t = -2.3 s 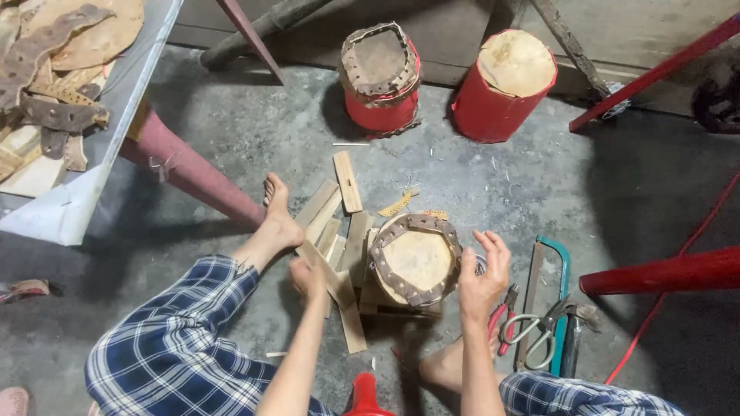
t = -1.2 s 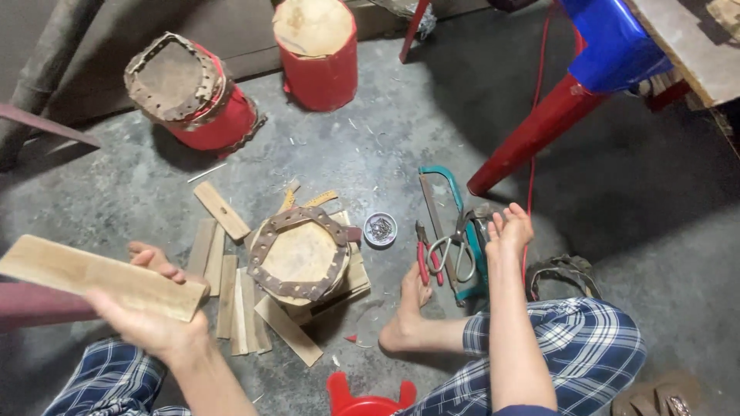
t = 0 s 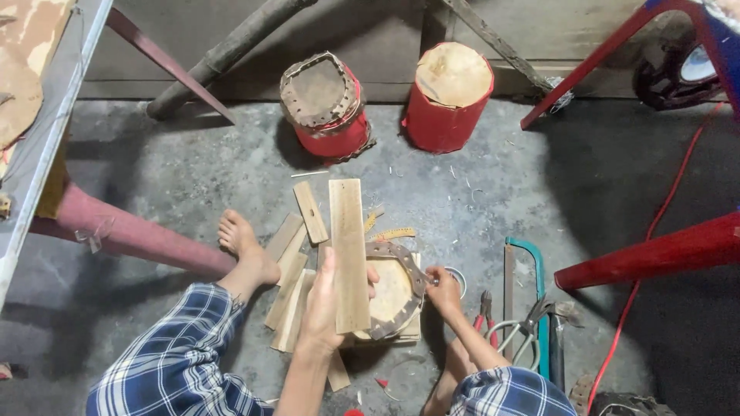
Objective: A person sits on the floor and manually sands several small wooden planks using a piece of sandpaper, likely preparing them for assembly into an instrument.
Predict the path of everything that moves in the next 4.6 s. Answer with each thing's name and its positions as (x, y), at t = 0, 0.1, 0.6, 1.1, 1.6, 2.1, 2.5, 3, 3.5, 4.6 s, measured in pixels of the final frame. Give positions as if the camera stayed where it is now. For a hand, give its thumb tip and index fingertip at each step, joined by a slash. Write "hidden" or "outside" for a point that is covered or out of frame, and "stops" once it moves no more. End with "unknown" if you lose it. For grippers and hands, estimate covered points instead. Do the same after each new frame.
light wooden plank: (348, 255) (350, 257) (376, 267) (381, 270) (375, 266) (384, 269) (388, 282) (397, 298) stops
maroon sandpaper piece: (427, 277) (426, 278) (425, 281) (429, 276) (499, 235) (419, 257) (412, 255) (433, 251) (447, 240) (429, 252)
left hand: (327, 254)/(361, 250) (328, 255)/(362, 254) (363, 264)/(391, 272) (370, 265)/(393, 275) (354, 251)/(393, 283) (361, 261)/(403, 260) (367, 273)/(408, 276) (390, 287)/(416, 268) (392, 289)/(424, 262) (397, 296)/(419, 270)
right hand: (427, 285)/(429, 271) (432, 284)/(428, 273) (427, 284)/(425, 282) (444, 277)/(443, 279) (517, 248)/(512, 221) (456, 257)/(451, 237) (436, 254)/(437, 255) (448, 243)/(454, 242) (454, 236)/(453, 233) (422, 254)/(426, 257)

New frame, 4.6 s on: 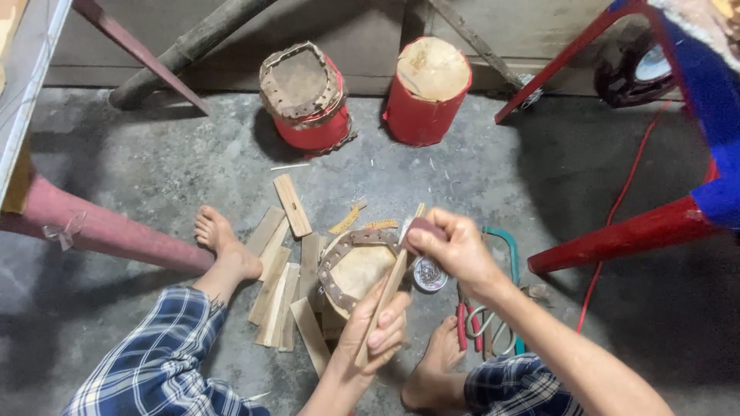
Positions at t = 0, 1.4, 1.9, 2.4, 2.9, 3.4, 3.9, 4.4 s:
maroon sandpaper piece: (421, 233) (407, 224) (413, 221) (406, 227) (406, 229) (409, 235) (412, 233) (416, 229)
left hand: (387, 280)/(407, 254) (379, 289)/(367, 315) (381, 293)/(366, 320) (377, 291)/(399, 281) (384, 292)/(410, 258) (383, 284)/(372, 236) stops
right hand: (409, 238)/(413, 241) (393, 230)/(398, 234) (402, 222)/(411, 232) (393, 229)/(398, 235) (384, 235)/(395, 242) (402, 239)/(407, 247) (404, 235)/(411, 242) (404, 234)/(416, 237)

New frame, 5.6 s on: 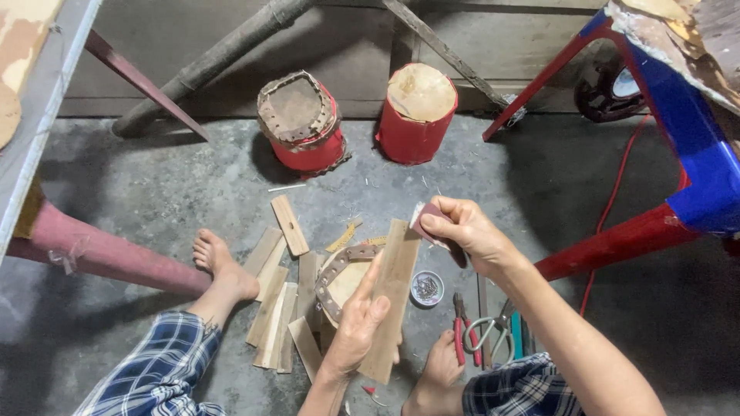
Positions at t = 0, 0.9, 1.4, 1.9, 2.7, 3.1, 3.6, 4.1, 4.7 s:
light wooden plank: (390, 300) (381, 299) (381, 300) (380, 300) (376, 298) (378, 300) (380, 305) (377, 314) (381, 317)
maroon sandpaper piece: (432, 223) (407, 248) (408, 240) (408, 235) (403, 244) (406, 237) (407, 242) stops
left hand: (388, 301)/(381, 252) (383, 297)/(373, 252) (380, 297)/(372, 251) (380, 296)/(371, 251) (375, 293)/(368, 247) (372, 293)/(376, 251) (376, 294)/(384, 254) (376, 299)/(389, 260) (380, 300)/(391, 264)
right hand: (422, 220)/(426, 228) (401, 254)/(391, 249) (402, 246)/(401, 254) (400, 241)/(402, 248) (393, 247)/(397, 251) (400, 235)/(398, 239) (400, 245)/(396, 224) (402, 246)/(401, 232) (407, 245)/(403, 236)

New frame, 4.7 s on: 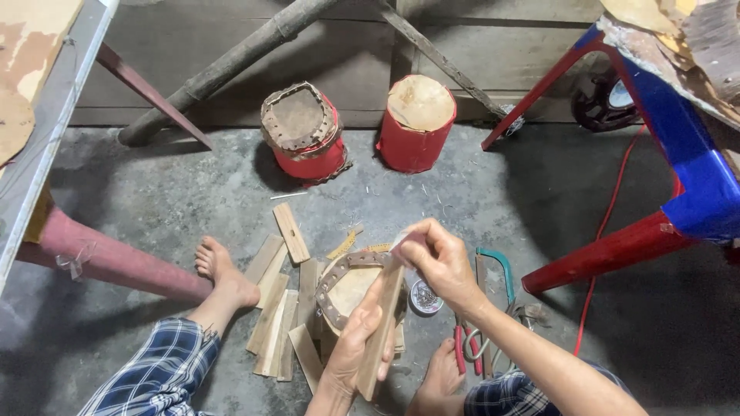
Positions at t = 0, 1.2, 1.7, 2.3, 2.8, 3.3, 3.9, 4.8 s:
light wooden plank: (380, 321) (388, 320) (374, 326) (385, 312) (378, 306) stops
maroon sandpaper piece: (410, 246) (416, 235) (412, 244) (420, 233) (404, 243) (403, 245) (411, 237) (417, 248)
left hand: (379, 304)/(390, 269) (387, 307)/(401, 268) (377, 308)/(405, 273) (385, 302)/(384, 259) (371, 295)/(371, 253) stops
right hand: (406, 249)/(402, 241) (418, 224)/(415, 240) (407, 249)/(408, 236) (422, 220)/(417, 220) (401, 247)/(399, 216) (403, 247)/(404, 207) (412, 233)/(402, 227) (412, 236)/(410, 245)

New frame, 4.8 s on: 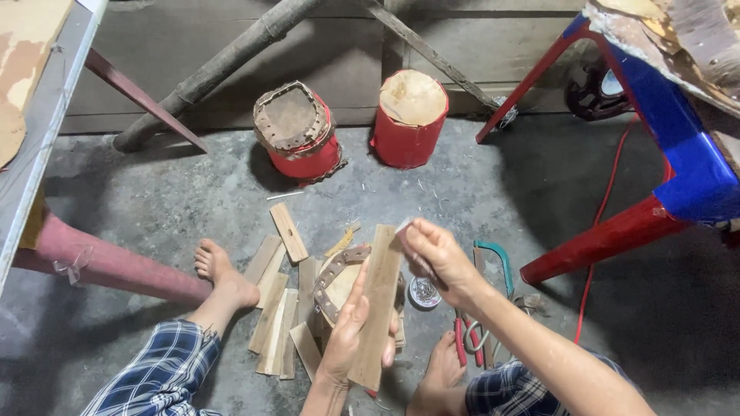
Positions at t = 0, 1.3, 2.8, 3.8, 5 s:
light wooden plank: (377, 307) (395, 312) (380, 314) (377, 314) (374, 309)
maroon sandpaper piece: (413, 245) (433, 238) (408, 252) (400, 263) (394, 248)
left hand: (364, 294)/(370, 256) (384, 303)/(396, 268) (375, 300)/(383, 261) (370, 296)/(381, 259) (372, 298)/(364, 257)
right hand: (408, 233)/(407, 243) (425, 223)/(423, 236) (401, 247)/(399, 250) (393, 259)/(388, 262) (393, 252)/(385, 254)

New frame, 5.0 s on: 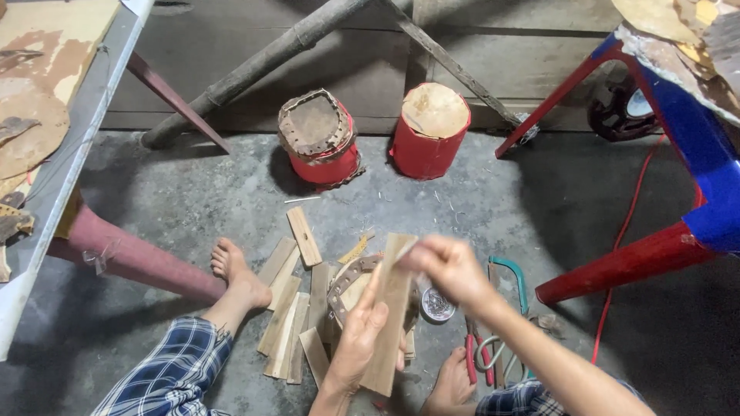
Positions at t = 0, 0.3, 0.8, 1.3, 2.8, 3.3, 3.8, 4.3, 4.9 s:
light wooden plank: (388, 314) (386, 312) (389, 323) (387, 325) (391, 325) (394, 326) (402, 328) (409, 330) (407, 325)
maroon sandpaper piece: (412, 255) (406, 277) (419, 258) (422, 248) (429, 261) (431, 257) (435, 260) (427, 258) (440, 247)
left hand: (388, 304)/(381, 262) (386, 302)/(376, 261) (388, 305)/(402, 270) (387, 306)/(409, 277) (389, 313)/(414, 287) (392, 315)/(414, 285) (383, 311)/(429, 293) (420, 321)/(432, 303) (419, 321)/(421, 283)
right hand: (410, 259)/(402, 261) (401, 278)/(394, 282) (412, 263)/(407, 268) (422, 248)/(417, 259) (422, 258)/(425, 271) (426, 253)/(426, 268) (429, 258)/(433, 268) (424, 261)/(413, 257) (433, 241)/(433, 243)

